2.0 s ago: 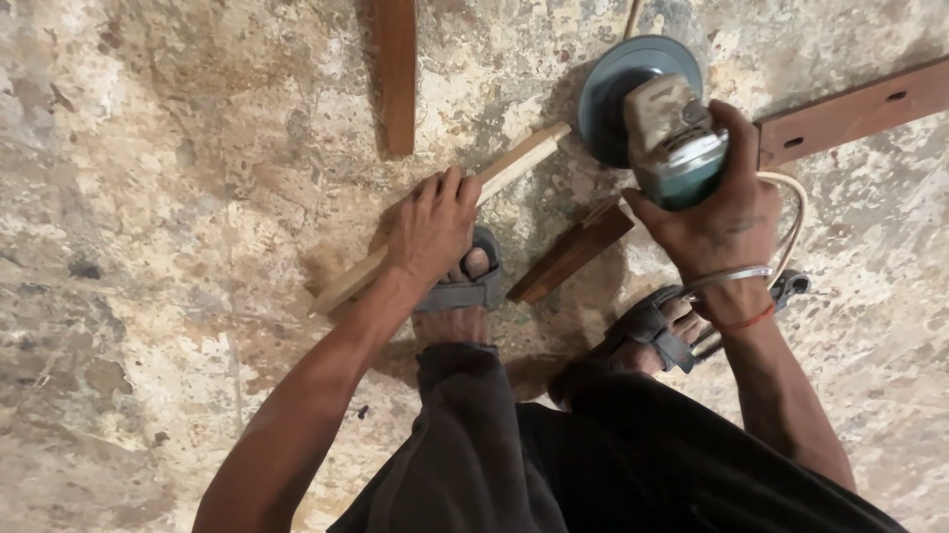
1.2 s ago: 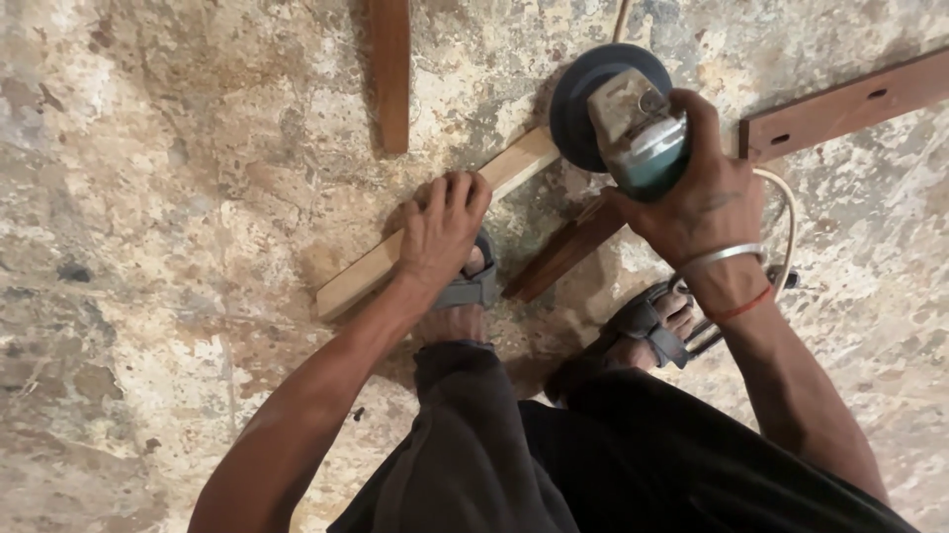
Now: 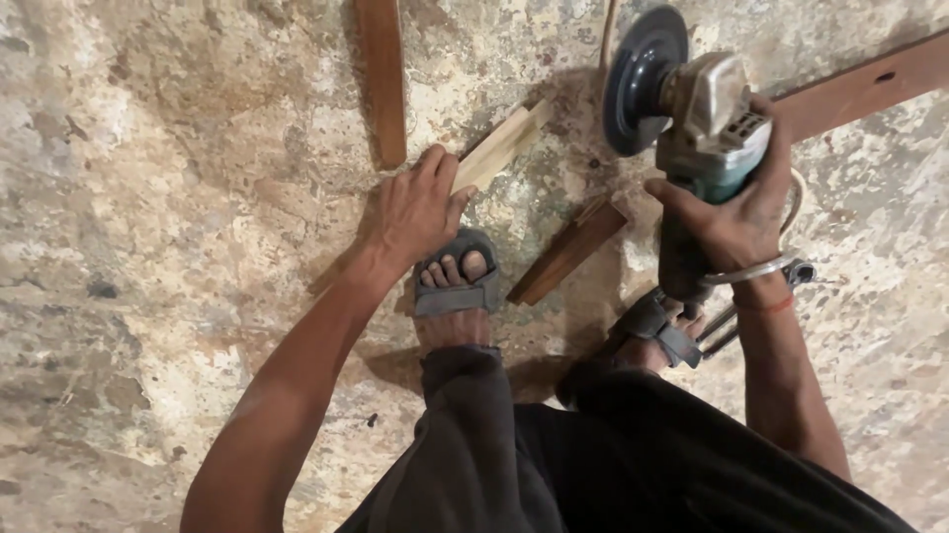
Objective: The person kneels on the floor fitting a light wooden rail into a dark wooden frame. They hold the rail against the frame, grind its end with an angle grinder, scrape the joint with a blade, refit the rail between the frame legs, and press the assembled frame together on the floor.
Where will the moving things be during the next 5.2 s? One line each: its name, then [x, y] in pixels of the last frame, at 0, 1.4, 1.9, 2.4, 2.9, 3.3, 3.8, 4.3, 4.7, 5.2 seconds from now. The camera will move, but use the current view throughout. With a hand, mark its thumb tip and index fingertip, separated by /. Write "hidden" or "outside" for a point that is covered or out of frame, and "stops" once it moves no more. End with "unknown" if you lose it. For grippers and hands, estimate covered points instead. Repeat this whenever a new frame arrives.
light wooden rail: [433, 197] [437, 210] [445, 223] [435, 204] [434, 199] [428, 201] [431, 203] [430, 204] [431, 206] [437, 214]
teal angle grinder: [709, 148] [641, 130] [671, 136] [705, 154] [705, 160] [635, 129] [609, 105] [730, 147] [720, 170] [735, 196]
left hand: [466, 190]/[449, 176] [484, 199]/[458, 182] [466, 195]/[467, 192] [476, 201]/[452, 166] [474, 200]/[458, 134] [475, 204]/[462, 137] [474, 204]/[463, 140] [474, 204]/[458, 143] [465, 189]/[464, 161] [474, 196]/[471, 165]
right hand: [651, 187]/[740, 107] [606, 170]/[676, 80] [621, 176]/[705, 84] [642, 185]/[726, 104] [640, 199]/[740, 116] [602, 173]/[668, 85] [583, 150]/[644, 57] [659, 186]/[766, 106] [652, 210]/[760, 124] [685, 226]/[772, 144]

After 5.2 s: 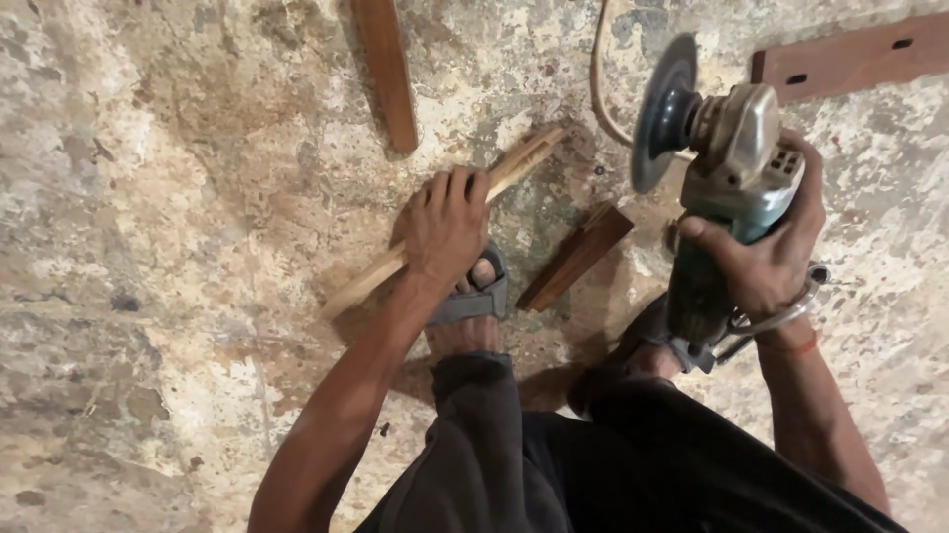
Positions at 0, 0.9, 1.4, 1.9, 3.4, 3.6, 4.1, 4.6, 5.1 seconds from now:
light wooden rail: [446, 222] [445, 231] [444, 229] [433, 216] [441, 220] [437, 222] [435, 205] stops
teal angle grinder: [733, 192] [643, 140] [640, 138] [649, 139] [653, 124] [636, 132] [647, 116] [648, 113] [748, 135]
left hand: [482, 204]/[478, 175] [485, 210]/[482, 176] [477, 210]/[483, 178] [478, 191]/[472, 175] [472, 188]/[474, 180] [471, 187]/[472, 180] [479, 180]/[468, 164] stops
right hand: [684, 223]/[767, 141] [611, 198]/[673, 99] [615, 190]/[677, 98] [612, 182]/[684, 91] [606, 174]/[684, 78] [604, 179]/[671, 86] [602, 158]/[681, 68] [603, 155]/[687, 71] [676, 165]/[794, 89]

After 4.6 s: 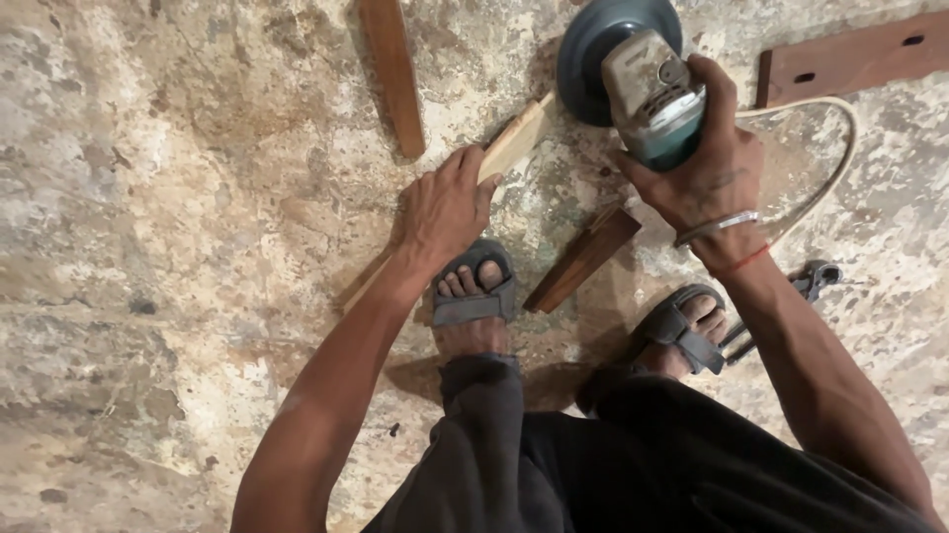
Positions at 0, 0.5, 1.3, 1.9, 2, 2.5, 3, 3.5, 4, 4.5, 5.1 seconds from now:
light wooden rail: [452, 197] [456, 203] [599, 295] [507, 250] [504, 253] [503, 248] [493, 250] [489, 248] stops
teal angle grinder: [657, 111] [758, 129] [857, 394] [803, 360] [793, 352] [746, 330] [730, 323] [728, 318] stops
left hand: [491, 178]/[477, 171] [496, 179]/[479, 171] [627, 316]/[597, 284] [592, 287]/[552, 237] [592, 290]/[556, 234] [596, 279]/[552, 233] [595, 276]/[551, 234] stops
right hand: [614, 153]/[695, 68] [687, 161]/[803, 82] [907, 426]/[860, 379] [864, 395]/[787, 348] [850, 381]/[771, 336] [790, 338]/[719, 315] [761, 320]/[701, 310] [756, 313]/[701, 301] [753, 310]/[696, 299] [746, 310]/[696, 300] [745, 316]/[698, 301]

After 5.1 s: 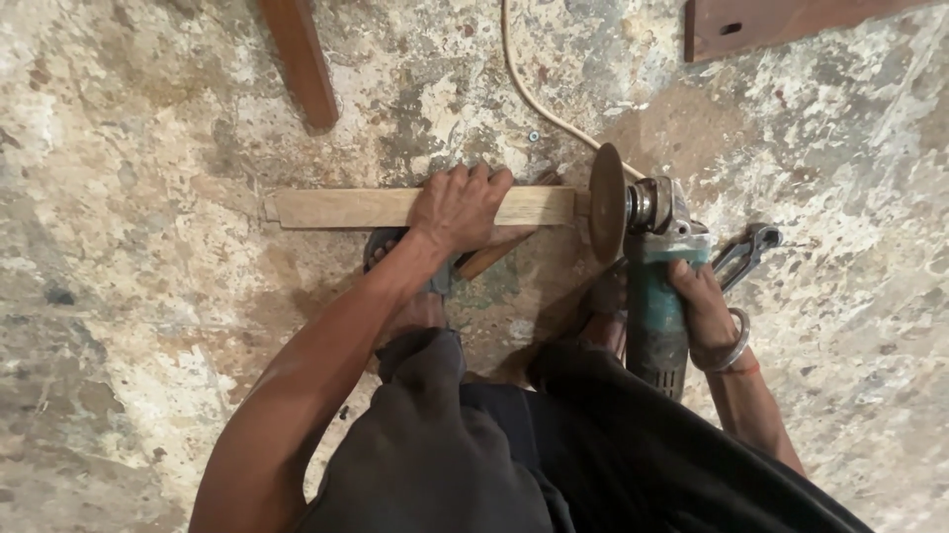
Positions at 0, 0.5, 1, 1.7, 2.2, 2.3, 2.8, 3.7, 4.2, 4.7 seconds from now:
light wooden rail: [427, 207] [426, 205] [427, 206] [426, 203] [539, 178] [553, 162] [606, 149] [694, 281] [644, 251] [642, 267]
teal angle grinder: [663, 265] [662, 263] [661, 262] [660, 264] [872, 316] [886, 294] [720, 337] [791, 323] stops
dark tapered wooden leg: [298, 55] [298, 55] [298, 55] [298, 55] [298, 55] [298, 55] [298, 55] [352, 6] [516, 191] [544, 179]
left hand: [530, 237]/[488, 191] [530, 233]/[491, 190] [529, 234]/[490, 190] [528, 230]/[482, 187] [590, 211]/[548, 165] [615, 192]/[566, 155] [688, 176]/[609, 136] outside [514, 142]/[522, 37] [536, 172]/[557, 77]
right hand: [677, 265]/[636, 255] [670, 264]/[634, 252] [669, 264]/[633, 255] [671, 263]/[631, 254] [901, 311]/[868, 297] [885, 312]/[882, 306] [717, 323]/[713, 316] [709, 302]/[709, 253] [664, 320]/[692, 250] [676, 341]/[692, 255]

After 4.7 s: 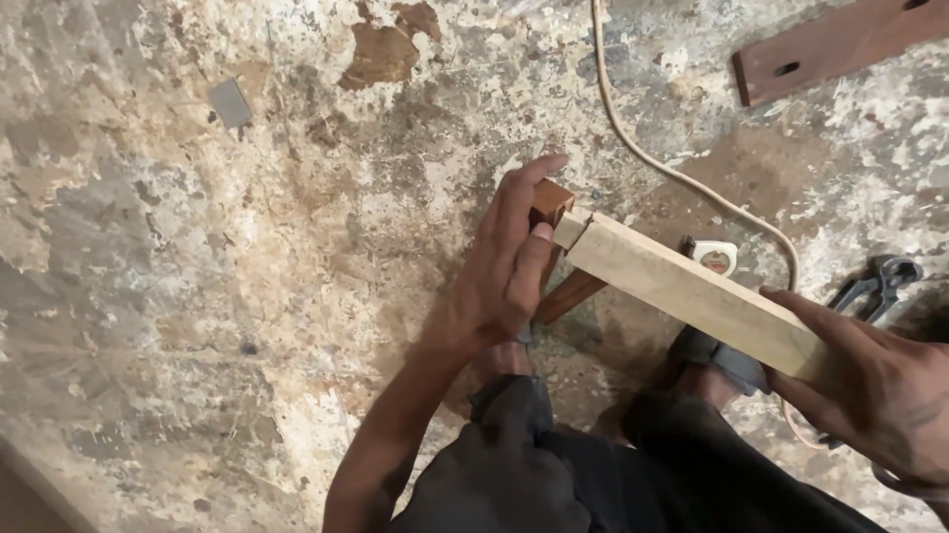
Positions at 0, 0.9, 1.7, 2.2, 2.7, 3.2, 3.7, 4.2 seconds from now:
light wooden rail: [712, 303] [700, 312] [698, 295] [695, 292] [687, 273] [715, 186] [629, 164] [588, 213]
dark tapered wooden leg: [544, 237] [552, 257] [542, 259] [523, 253] [511, 248] [450, 260] [426, 272] [433, 289]
dark tapered wooden leg: [575, 290] [575, 290] [575, 290] [575, 290] [575, 290] [575, 290] [632, 269] [857, 258]
left hand: [543, 231]/[555, 156] [575, 290]/[593, 211] [597, 291]/[559, 209] [580, 284]/[556, 225] [555, 259]/[544, 205] [474, 221]/[436, 192] [432, 232]/[393, 212] [435, 252]/[400, 230]
right hand: [761, 381]/[767, 288] [771, 386]/[764, 291] [768, 354]/[747, 272] [766, 342]/[744, 261] [751, 338]/[732, 236] [707, 275]/[723, 263] [628, 252]/[663, 245] [863, 253]/[808, 214]

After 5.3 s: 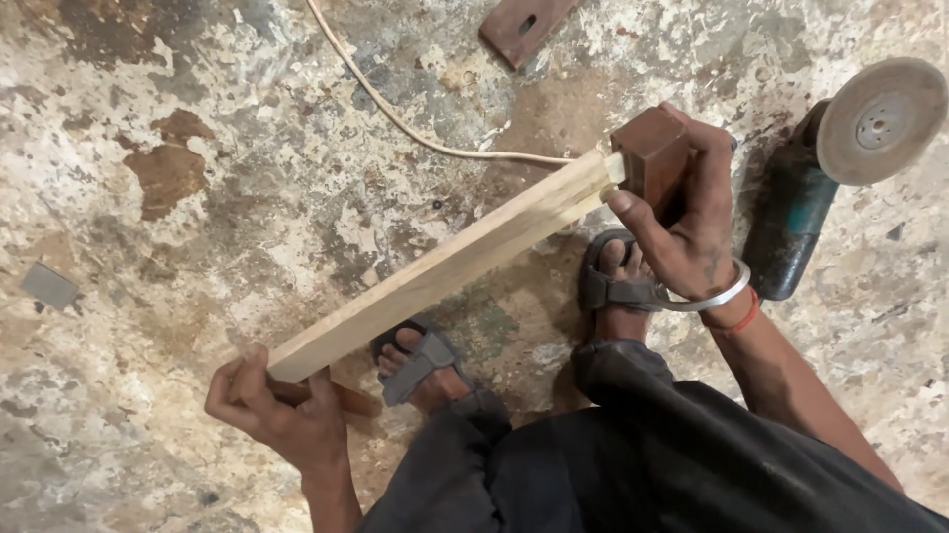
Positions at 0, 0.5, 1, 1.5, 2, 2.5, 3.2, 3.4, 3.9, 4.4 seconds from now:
light wooden rail: [445, 266] [457, 263] [468, 262] [466, 265] [443, 255] [399, 250] [429, 276] [445, 296] [380, 256] [376, 253]
dark tapered wooden leg: [314, 394] [321, 392] [341, 402] [340, 413] [317, 418] [313, 420] [316, 426] [313, 427] [317, 409] [323, 403]
dark tapered wooden leg: [652, 170] [663, 166] [650, 170] [648, 165] [752, 143] [712, 219] [728, 220] [738, 213] [733, 180] [746, 222]
left hand: [314, 356]/[262, 348] [324, 356]/[276, 345] [346, 359]/[296, 339] [345, 369]/[296, 347] [316, 375]/[268, 373] [299, 379]/[245, 390] [302, 384]/[250, 389] [296, 391]/[246, 391] [305, 368]/[255, 376] [308, 362]/[262, 363]
right hand: [612, 197]/[668, 120] [601, 199]/[683, 124] [579, 224]/[667, 119] [583, 225]/[661, 122] [698, 162]/[769, 105] [796, 192]/[709, 132] [796, 169]/[702, 125] [801, 171]/[712, 122] [690, 218]/[724, 113] [784, 200]/[701, 148]

